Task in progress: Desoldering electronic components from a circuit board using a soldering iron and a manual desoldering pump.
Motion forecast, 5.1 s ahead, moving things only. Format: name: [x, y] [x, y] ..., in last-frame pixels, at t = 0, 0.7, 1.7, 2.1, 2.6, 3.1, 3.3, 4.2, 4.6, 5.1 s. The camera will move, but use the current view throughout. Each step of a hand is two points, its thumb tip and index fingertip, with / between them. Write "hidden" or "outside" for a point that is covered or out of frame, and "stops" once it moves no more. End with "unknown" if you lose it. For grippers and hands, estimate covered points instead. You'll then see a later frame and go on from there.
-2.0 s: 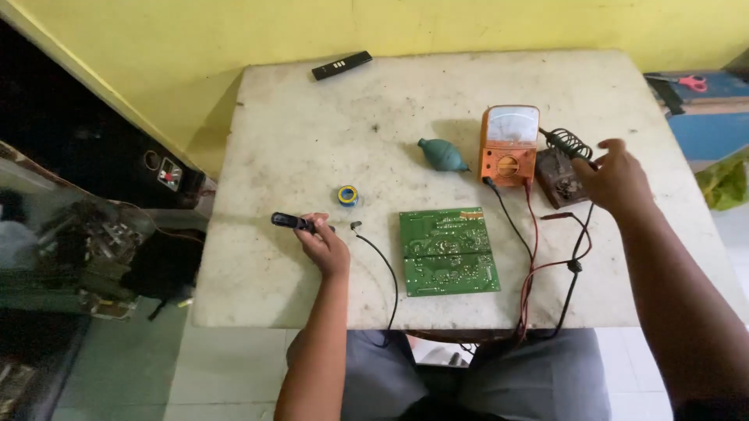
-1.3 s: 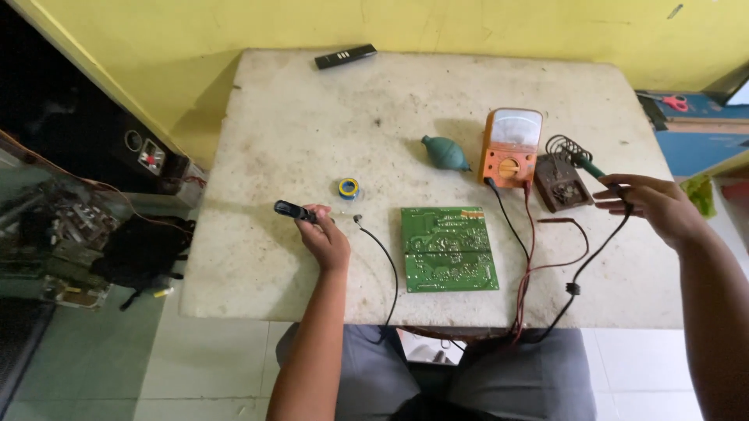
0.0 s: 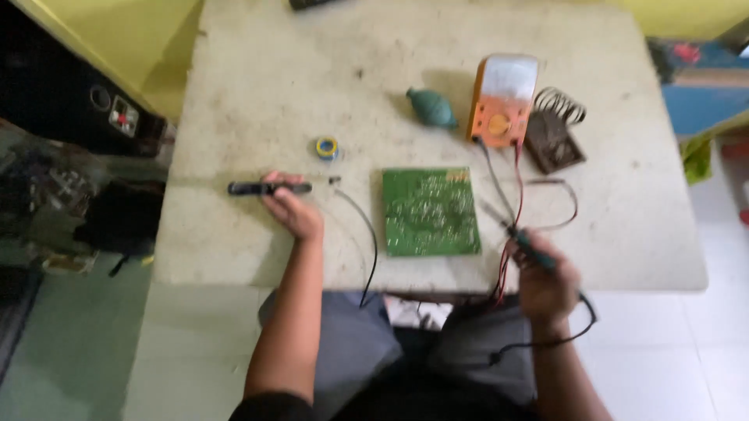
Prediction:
black and silver desoldering pump: [270, 188] [316, 218] [409, 230] [411, 230] [373, 232] [280, 239] [288, 233] [279, 230] [279, 227] [392, 237]
teal-handled soldering iron: [527, 244] [524, 252] [513, 279] stops
left hand: [276, 187]/[274, 175] [321, 218]/[302, 208] [419, 232]/[403, 218] [422, 235]/[408, 222] [378, 229]/[371, 223] [233, 247]/[283, 243] [246, 235]/[294, 238] [268, 226]/[282, 222] [297, 227]/[293, 221] [404, 240]/[395, 225]
right hand: [564, 264]/[542, 246] [517, 252]/[519, 238] [506, 275]/[504, 267] stops

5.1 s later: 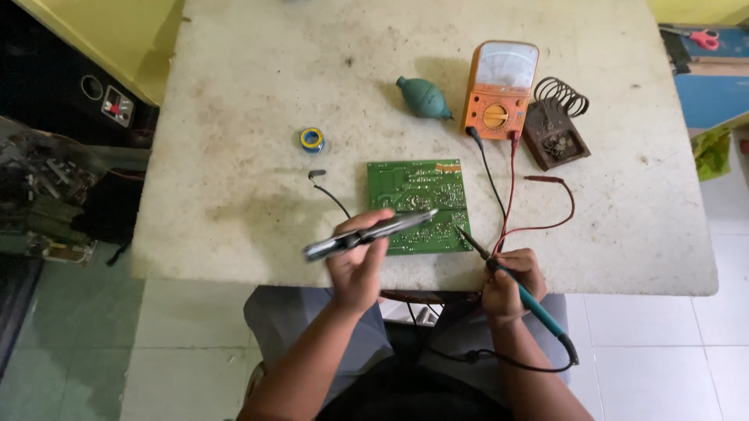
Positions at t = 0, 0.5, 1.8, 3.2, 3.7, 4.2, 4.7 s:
black and silver desoldering pump: [371, 233] [387, 192] [388, 203] [254, 235] [264, 218] [266, 212] [222, 232]
teal-handled soldering iron: [507, 278] [504, 239] [495, 246] stops
left hand: [384, 237]/[374, 220] [397, 198]/[389, 183] [397, 206]/[391, 194] [223, 245]/[264, 233] [244, 211]/[282, 210] [265, 208]/[258, 201] [238, 227]/[220, 219]
right hand: [497, 275]/[499, 264] [491, 236]/[495, 224] [482, 239]/[487, 238] [488, 238]/[493, 235] stops

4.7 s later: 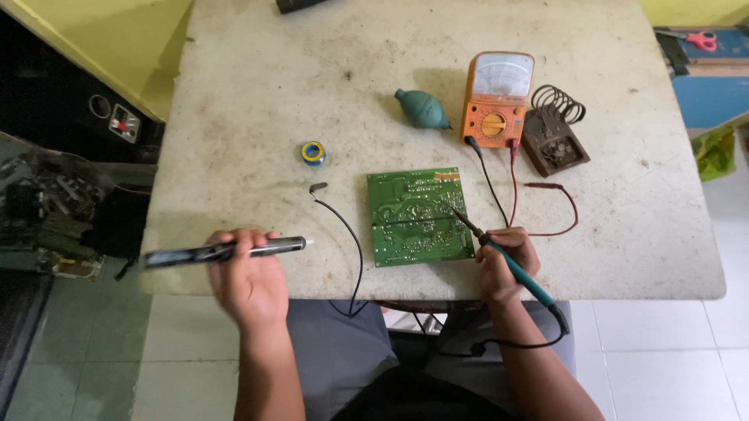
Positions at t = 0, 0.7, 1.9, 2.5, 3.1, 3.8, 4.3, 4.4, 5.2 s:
black and silver desoldering pump: [227, 250] [387, 216] [384, 226] [386, 225] [386, 226] [363, 230] [264, 252] [263, 254] [296, 243]
left hand: [243, 244]/[225, 238] [404, 221]/[402, 210] [396, 226]/[392, 217] [399, 227]/[394, 218] [399, 228]/[395, 218] [374, 226]/[372, 219] [230, 268]/[277, 250] [227, 269]/[276, 252] [294, 250]/[268, 237]

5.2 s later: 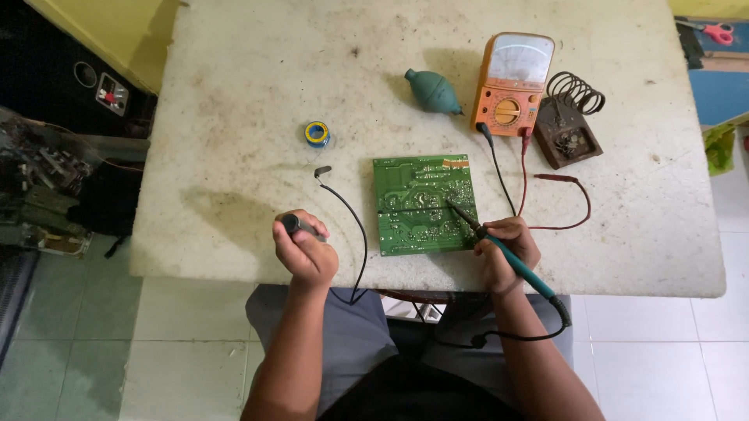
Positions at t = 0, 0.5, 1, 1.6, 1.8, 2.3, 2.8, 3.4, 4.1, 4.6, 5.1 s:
black and silver desoldering pump: [300, 228] [293, 225] [292, 195] [294, 194] [291, 204] [243, 226] [382, 210] [382, 220] [384, 220] [386, 220] [334, 259]
left hand: [296, 235]/[270, 221] [305, 213]/[258, 219] [313, 195]/[289, 188] [309, 198]/[296, 190] [300, 205]/[272, 184] [257, 221]/[243, 217] [394, 216]/[382, 200] [392, 226]/[380, 212] [395, 226]/[382, 213] [396, 225]/[384, 212] [341, 269]/[340, 241]
right hand: [485, 239]/[491, 235] [486, 240]/[492, 236] [487, 239]/[493, 235] [486, 239]/[493, 235] [488, 240]/[495, 235] [487, 240]/[495, 236] [484, 242]/[491, 238] [472, 245]/[479, 244] stops

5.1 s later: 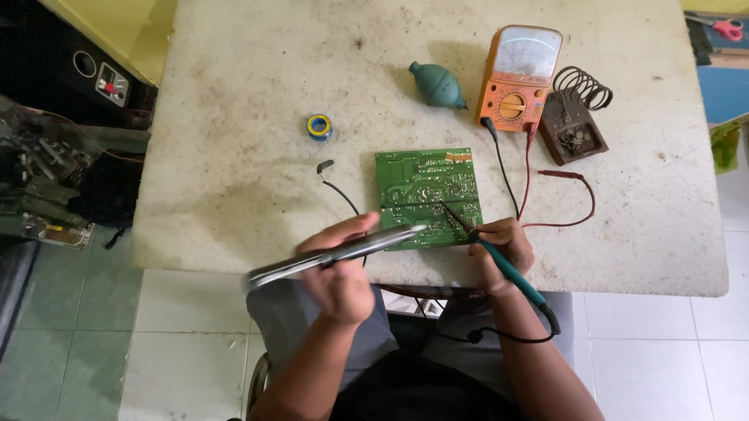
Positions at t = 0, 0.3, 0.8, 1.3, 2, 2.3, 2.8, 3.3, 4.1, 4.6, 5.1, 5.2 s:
black and silver desoldering pump: [336, 254] [253, 243] [271, 239] [281, 221] [257, 214] [301, 239] [386, 230] [382, 228] [381, 226] [340, 243] [260, 229] [247, 241]
left hand: [343, 264]/[342, 235] [216, 278]/[267, 237] [236, 252]/[286, 241] [284, 223]/[274, 211] [274, 210]/[260, 203] [327, 238]/[300, 228] [400, 237]/[385, 222] [395, 233]/[380, 218] [395, 230]/[381, 217] [353, 247]/[292, 238] [276, 225]/[197, 263] [258, 233]/[172, 288]

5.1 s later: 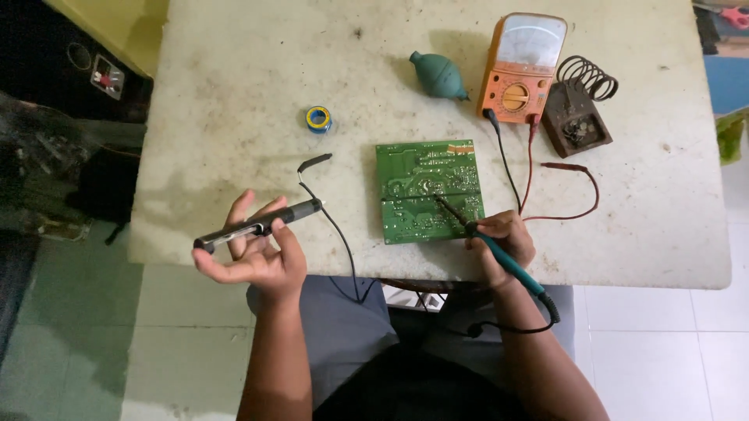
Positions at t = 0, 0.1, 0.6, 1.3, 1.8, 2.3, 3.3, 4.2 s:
black and silver desoldering pump: [259, 225] [245, 237] [270, 201] [265, 197] [273, 193] [345, 190] [387, 211] [387, 207]
teal-handled soldering iron: [487, 242] [487, 242] [487, 242] [486, 241] [488, 244] [491, 241] [483, 224] [479, 223]
left hand: [274, 220]/[194, 259] [256, 228]/[168, 285] [278, 191]/[225, 188] [250, 198]/[246, 196] [288, 196]/[269, 181] [352, 190]/[337, 180] [397, 217]/[375, 209] [397, 212]/[373, 206]
right hand: [473, 239]/[481, 231] [473, 238]/[481, 232] [476, 238]/[482, 232] [476, 238]/[484, 233] [476, 240]/[483, 234] [478, 237]/[487, 230] [473, 218]/[482, 218] [468, 218]/[478, 216]

